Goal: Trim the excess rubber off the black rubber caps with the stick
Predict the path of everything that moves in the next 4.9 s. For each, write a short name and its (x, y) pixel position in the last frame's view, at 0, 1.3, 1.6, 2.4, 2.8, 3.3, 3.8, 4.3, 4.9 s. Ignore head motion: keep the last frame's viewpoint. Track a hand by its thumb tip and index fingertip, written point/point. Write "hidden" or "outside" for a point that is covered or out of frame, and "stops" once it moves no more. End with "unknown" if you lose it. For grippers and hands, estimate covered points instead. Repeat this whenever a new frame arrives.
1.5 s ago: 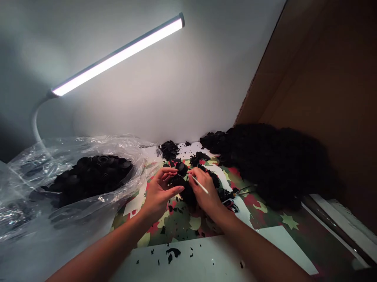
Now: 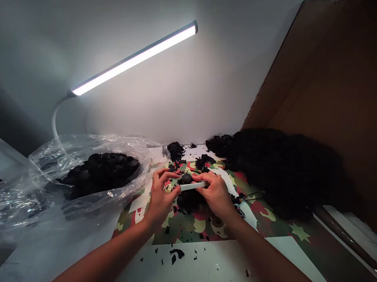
white flat stick: (193, 186) (194, 180) (215, 185) (214, 210) (207, 203) (223, 188) (213, 187) (214, 184) (218, 195)
black rubber sheet of molded caps: (190, 198) (190, 195) (191, 198) (184, 216) (186, 215) (186, 206) (186, 212) (187, 208) (181, 206)
black rubber cap: hidden hidden hidden (173, 194) (176, 192) (174, 190) (176, 189) stops
left hand: (183, 186)/(180, 177) (177, 192)/(175, 182) (181, 195)/(177, 183) (182, 196)/(175, 201) (183, 198)/(177, 200) (180, 194)/(174, 187) (182, 194)/(173, 190) (180, 192)/(177, 184) (177, 193)/(177, 175)
right hand: (193, 184)/(189, 181) (192, 183)/(193, 189) (199, 173)/(193, 183) (182, 198)/(185, 205) (190, 185)/(186, 189) (191, 179)/(199, 189) (184, 187)/(186, 193) (187, 184)/(190, 191) (188, 187)/(191, 194)

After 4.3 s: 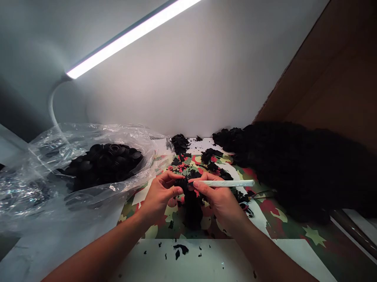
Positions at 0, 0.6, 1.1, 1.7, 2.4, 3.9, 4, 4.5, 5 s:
white flat stick: (224, 183) (230, 195) (190, 210) (196, 238) (223, 184) (233, 172) (234, 173) (235, 177) (241, 187)
black rubber sheet of molded caps: (193, 206) (186, 203) (186, 208) (186, 211) (192, 205) (189, 214) (189, 214) (189, 214) (189, 208)
black rubber cap: (183, 184) (184, 185) (182, 189) (181, 185) (179, 181) (157, 168) (156, 167) hidden hidden
left hand: (186, 189)/(182, 180) (183, 190)/(182, 170) (186, 195)/(189, 186) (186, 197)/(186, 198) (180, 183)/(180, 170) (151, 161)/(161, 157) (152, 161)/(162, 158) (140, 160)/(145, 155) (190, 189)/(186, 193)
right hand: (194, 181)/(196, 189) (195, 185)/(198, 192) (192, 189)/(184, 187) (188, 194)/(191, 206) (203, 173)/(199, 183) (219, 161)/(207, 179) (220, 161)/(207, 178) (212, 163)/(203, 173) (207, 170)/(209, 174)

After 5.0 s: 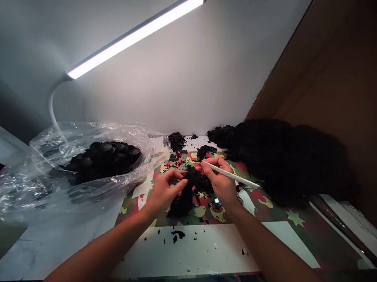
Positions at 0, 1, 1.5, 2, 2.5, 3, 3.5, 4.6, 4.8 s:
white flat stick: (231, 175) (211, 190) (217, 184) (185, 200) (181, 208) (205, 202) hidden (218, 193) (217, 189)
black rubber cap: hidden (181, 179) (178, 174) (181, 180) (172, 174) (162, 167) (175, 176) stops
left hand: (187, 180)/(183, 184) (186, 183)/(178, 170) (179, 176)/(179, 160) (183, 188)/(189, 172) (178, 185)/(180, 190) (166, 168)/(168, 169) (175, 175)/(176, 175) (174, 175)/(174, 179) (174, 175)/(173, 179)
right hand: (201, 162)/(203, 165) (194, 172)/(193, 178) (199, 169)/(192, 171) (190, 181)/(188, 186) (191, 181)/(187, 190) (194, 178)/(201, 189) (189, 173)/(189, 181) (187, 182)/(189, 189) (188, 180)/(190, 188)

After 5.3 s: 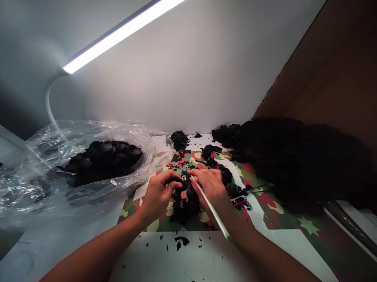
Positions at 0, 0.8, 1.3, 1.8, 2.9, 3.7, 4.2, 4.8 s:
white flat stick: (210, 206) (224, 195) (216, 202) (209, 173) (215, 169) (205, 173) (198, 184) (217, 153)
black rubber cap: (183, 184) (181, 185) (181, 184) (182, 182) (185, 181) (183, 184) (183, 187) (185, 196)
left hand: (180, 182)/(179, 187) (182, 182)/(178, 188) (182, 183)/(179, 188) (183, 182)/(183, 179) (188, 187)/(188, 176) (191, 192)/(189, 175) (193, 195)/(188, 185) (196, 199)/(191, 191)
right hand: (194, 177)/(189, 177) (192, 185)/(192, 193) (193, 180)/(193, 189) (190, 177)/(194, 191) (195, 170)/(195, 187) (189, 177)/(192, 191) (189, 183)/(186, 182) (211, 170)/(210, 173)

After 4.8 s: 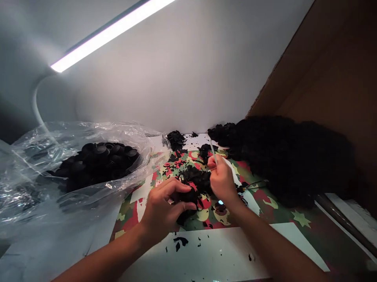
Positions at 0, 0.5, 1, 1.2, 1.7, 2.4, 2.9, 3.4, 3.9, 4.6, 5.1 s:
white flat stick: (213, 153) (199, 172) (199, 172) (197, 182) (187, 184) (206, 162) (203, 167) (198, 169) (193, 180) (220, 190) (212, 201)
black rubber sheet of molded caps: (186, 206) (186, 206) (186, 206) (186, 206) (186, 206) (186, 206) (186, 206) (186, 206) (182, 208) (176, 206) (175, 206)
black rubber cap: (183, 197) (184, 186) (183, 184) (179, 184) (180, 192) (177, 185) (183, 184) hidden hidden hidden hidden
left hand: (193, 199)/(188, 191) (191, 193)/(185, 182) (184, 185)/(181, 182) (184, 187)/(182, 185) (187, 195)/(184, 199) (182, 187)/(177, 182) (185, 187)/(181, 183) (106, 149)/(115, 142) (182, 185)/(180, 176) (186, 186)/(180, 179) (184, 186)/(178, 179)
right hand: (208, 169)/(207, 173) (189, 175)/(193, 189) (189, 177)/(193, 188) (190, 181)/(184, 180) (200, 188)/(195, 190) (197, 167)/(197, 180) (188, 181)/(192, 188) (196, 171)/(195, 177) (192, 186)/(195, 192) (191, 179)/(191, 181) (186, 187)/(188, 193)

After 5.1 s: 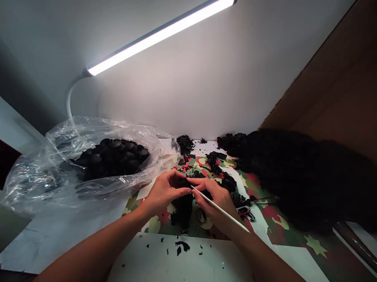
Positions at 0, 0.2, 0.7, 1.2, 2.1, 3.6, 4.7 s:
white flat stick: (219, 208) (215, 209) (233, 198) (196, 213) (191, 223) (208, 195) (221, 191)
black rubber sheet of molded caps: (183, 208) (185, 210) (197, 202) (190, 207) (192, 206) (201, 210) (202, 216)
black rubber cap: (184, 184) (186, 186) (187, 182) (186, 191) (184, 195) (181, 182) (190, 180)
left hand: (192, 190)/(186, 182) (196, 197)/(187, 188) (191, 189)/(191, 177) (190, 202)/(195, 187) (183, 200)/(185, 205) (180, 178)/(180, 178) (194, 190)/(189, 172)
right hand: (194, 191)/(195, 197) (200, 183)/(196, 185) (210, 179)/(203, 179) (190, 190)/(194, 195) (193, 196)/(194, 204) (199, 182)/(195, 192) (194, 188)/(196, 194)

